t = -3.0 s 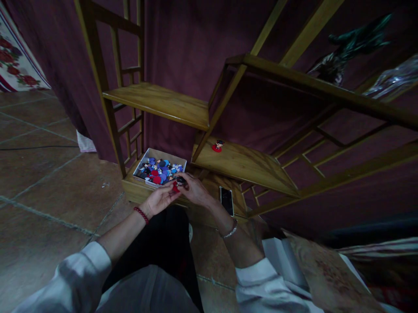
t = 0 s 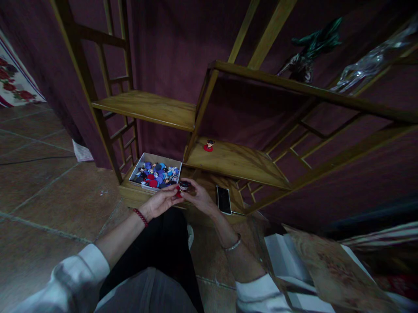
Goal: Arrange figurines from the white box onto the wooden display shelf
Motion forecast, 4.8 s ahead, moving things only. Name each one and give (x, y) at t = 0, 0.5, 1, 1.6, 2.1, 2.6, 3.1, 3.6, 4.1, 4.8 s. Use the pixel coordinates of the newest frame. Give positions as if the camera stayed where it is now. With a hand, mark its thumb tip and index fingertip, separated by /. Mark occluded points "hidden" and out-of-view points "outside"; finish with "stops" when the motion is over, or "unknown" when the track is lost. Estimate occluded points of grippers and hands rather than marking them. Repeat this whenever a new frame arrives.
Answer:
black-haired figurine with red base: (182, 190) (184, 190) (187, 191) (198, 188) (211, 177) (216, 163) (217, 156) (214, 152) (212, 150) (211, 151)
left hand: (177, 192)/(180, 187) (180, 192)/(182, 188) (187, 195)/(188, 191) (199, 192)/(201, 189) (211, 181)/(214, 177) (218, 171)/(219, 165) (220, 163)/(218, 157) (213, 159)/(213, 156) (211, 156)/(208, 153) (212, 156)/(206, 152)
right hand: (182, 194)/(181, 181) (186, 194)/(184, 184) (189, 193)/(188, 189) (201, 190)/(198, 185) (212, 179)/(210, 175) (217, 166)/(215, 163) (217, 158)/(214, 157) (214, 154)/(212, 154) (212, 153)/(211, 152) (220, 154)/(214, 152)

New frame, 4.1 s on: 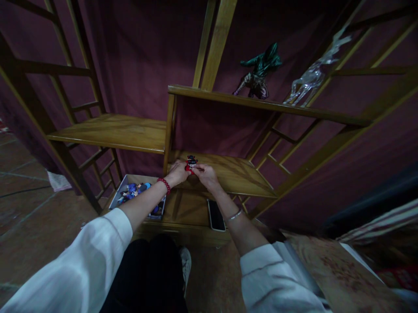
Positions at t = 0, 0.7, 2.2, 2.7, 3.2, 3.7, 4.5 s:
right hand: (192, 169)/(191, 168) (201, 169)/(195, 167) (202, 169)/(193, 165) (200, 170)/(193, 167) (198, 170)/(193, 168) (197, 171)/(194, 168) (191, 170)/(191, 168)

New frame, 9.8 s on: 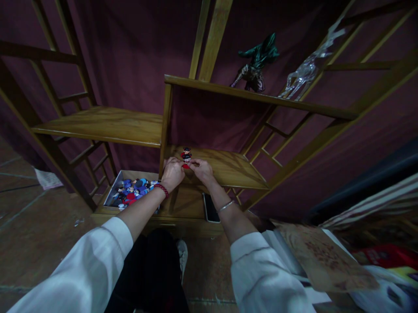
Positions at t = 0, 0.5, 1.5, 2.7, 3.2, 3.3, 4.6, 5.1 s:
left hand: (181, 168)/(185, 166) (180, 167)/(184, 166) (177, 189)/(185, 185) (139, 210)/(142, 209) (138, 208)/(140, 208) (138, 208)/(140, 208) (135, 203)/(140, 201) (132, 202)/(138, 200)
right hand: (188, 164)/(188, 163) (190, 164)/(190, 162) (188, 174)/(185, 173) (155, 207)/(150, 206) (152, 205)/(147, 203) (150, 205)/(146, 204) (141, 205)/(138, 200) (139, 207)/(136, 207)

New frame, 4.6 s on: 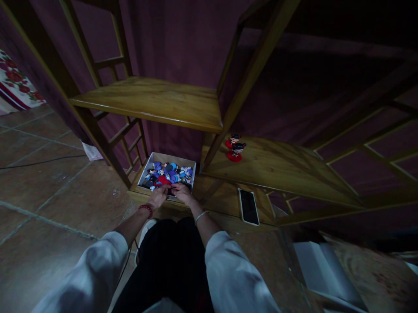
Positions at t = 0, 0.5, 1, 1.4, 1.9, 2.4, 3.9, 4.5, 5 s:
left hand: (166, 190)/(171, 187) (163, 188)/(169, 187) (156, 186)/(160, 185) (154, 184)/(155, 186) (156, 184)/(158, 184) (161, 185)/(163, 184) (166, 188)/(173, 186) (171, 188)/(174, 185) (172, 187)/(174, 183)
right hand: (172, 192)/(169, 186) (169, 193)/(167, 193) (170, 194)/(167, 192) (170, 193)/(167, 192) (175, 191)/(171, 191) (181, 189)/(177, 185) unknown

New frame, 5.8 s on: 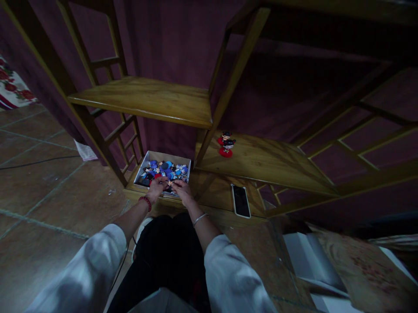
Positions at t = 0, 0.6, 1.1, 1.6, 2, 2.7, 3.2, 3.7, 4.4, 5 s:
small dark-clothed figurine: (169, 185) (170, 185) (171, 187) (171, 190) (172, 191) (174, 195) (175, 195) (175, 195) (176, 194) (176, 192)
left hand: (170, 182)/(168, 180) (171, 183)/(171, 178) (172, 185)/(174, 181) (173, 187)/(175, 183) (172, 191)/(174, 185) (175, 193)/(175, 190) (176, 192)/(176, 191) (176, 195)/(175, 192) (170, 195)/(172, 193) (162, 191)/(166, 184)
right hand: (171, 183)/(171, 183) (172, 185)/(173, 183) (172, 187)/(173, 186) (173, 189)/(174, 186) (174, 191)/(175, 188) (176, 194)/(176, 190) (178, 193)/(177, 194) (178, 196)/(180, 192) (178, 194)/(180, 190) (177, 191)/(178, 188)

